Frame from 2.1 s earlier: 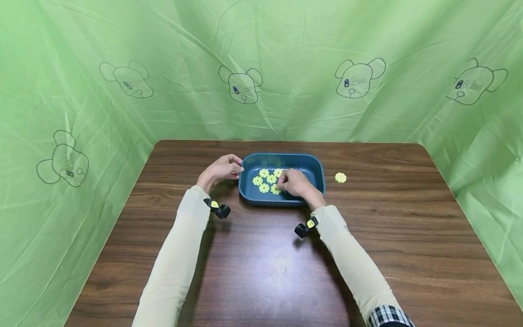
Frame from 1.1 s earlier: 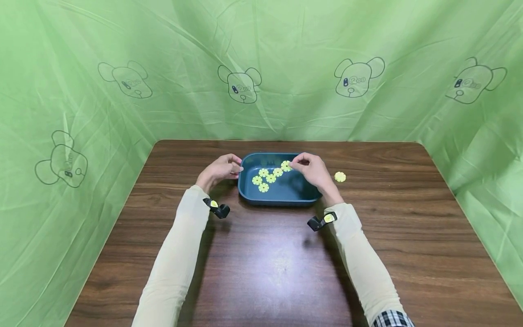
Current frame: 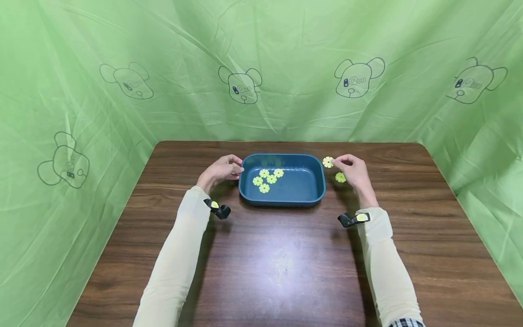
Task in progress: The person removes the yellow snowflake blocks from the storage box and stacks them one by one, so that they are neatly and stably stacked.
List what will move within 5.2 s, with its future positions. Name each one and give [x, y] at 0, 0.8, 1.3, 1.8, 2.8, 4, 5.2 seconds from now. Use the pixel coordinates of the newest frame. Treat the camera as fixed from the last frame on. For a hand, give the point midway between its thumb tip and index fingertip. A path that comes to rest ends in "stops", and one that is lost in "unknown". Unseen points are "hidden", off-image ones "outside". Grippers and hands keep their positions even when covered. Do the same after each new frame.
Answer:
yellow snowflake block: [328, 162] [341, 175] stops
right hand: [334, 161] [348, 174] [349, 175] [351, 171] [330, 155] [272, 176] [266, 185]

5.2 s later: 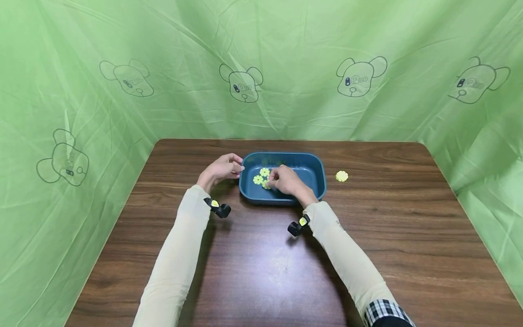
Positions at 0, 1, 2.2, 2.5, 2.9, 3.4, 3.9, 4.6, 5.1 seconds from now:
yellow snowflake block: [266, 184] [293, 160] [338, 165] [343, 169] [343, 174] stops
right hand: [267, 185] [296, 158] [343, 161] [349, 167] [350, 172] [350, 172] [354, 167] [337, 155] [313, 151]

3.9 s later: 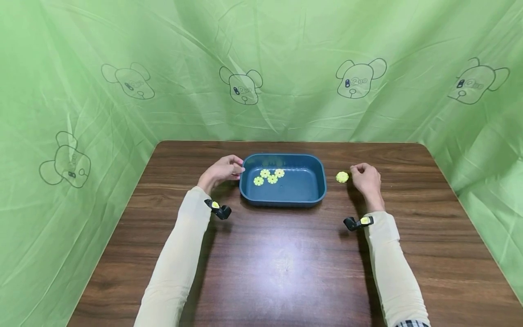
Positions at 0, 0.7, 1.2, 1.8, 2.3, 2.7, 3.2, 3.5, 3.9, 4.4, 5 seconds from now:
yellow snowflake block: [279, 173] [279, 173] [279, 173] [279, 173] [279, 173] [279, 173] [281, 177] [283, 177] [287, 171] [295, 161] [322, 157]
right hand: [354, 168] [337, 156] [312, 153] [290, 159] [281, 165] [278, 170] [282, 178] [284, 177] [287, 168] [297, 157] [325, 152]

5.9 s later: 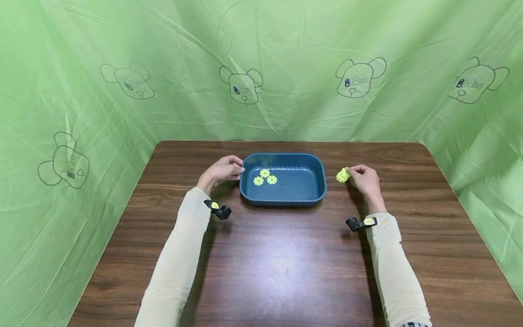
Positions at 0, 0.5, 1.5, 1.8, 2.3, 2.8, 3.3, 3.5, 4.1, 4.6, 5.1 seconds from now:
right hand: [350, 170] [349, 171] [344, 173] [343, 176] [344, 177] [345, 167] [331, 155] [322, 153] [291, 156] [275, 166] [271, 174]

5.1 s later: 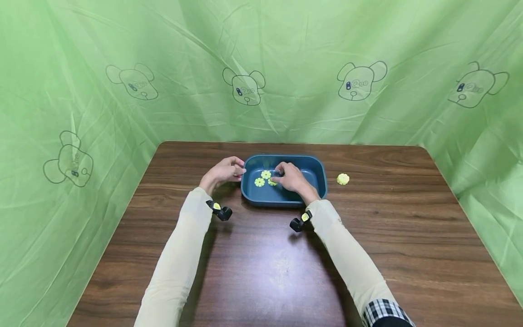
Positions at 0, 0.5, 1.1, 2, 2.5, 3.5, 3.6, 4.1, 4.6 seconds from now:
yellow snowflake block: [272, 182] [273, 181] [277, 182] [285, 166] [300, 158] [339, 164] [341, 166] [345, 175] [344, 176]
right hand: [272, 175] [272, 180] [279, 181] [289, 165] [305, 158] [345, 163] [348, 165] [351, 176] [351, 176]

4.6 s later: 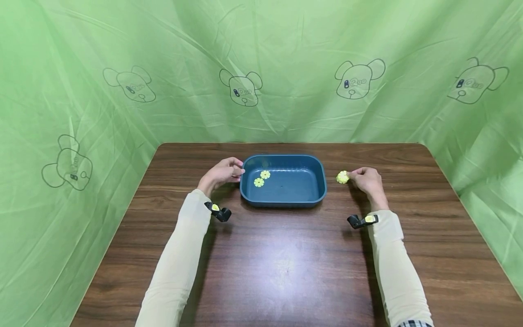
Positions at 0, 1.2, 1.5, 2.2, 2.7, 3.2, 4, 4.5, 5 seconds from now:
yellow snowflake block: [259, 183] [259, 183] [259, 183] [259, 183] [259, 183] [259, 183] [261, 183] [262, 179] [272, 167]
right hand: [350, 175] [350, 161] [336, 156] [292, 156] [270, 167] [259, 176] [261, 184] [264, 177] [276, 166]

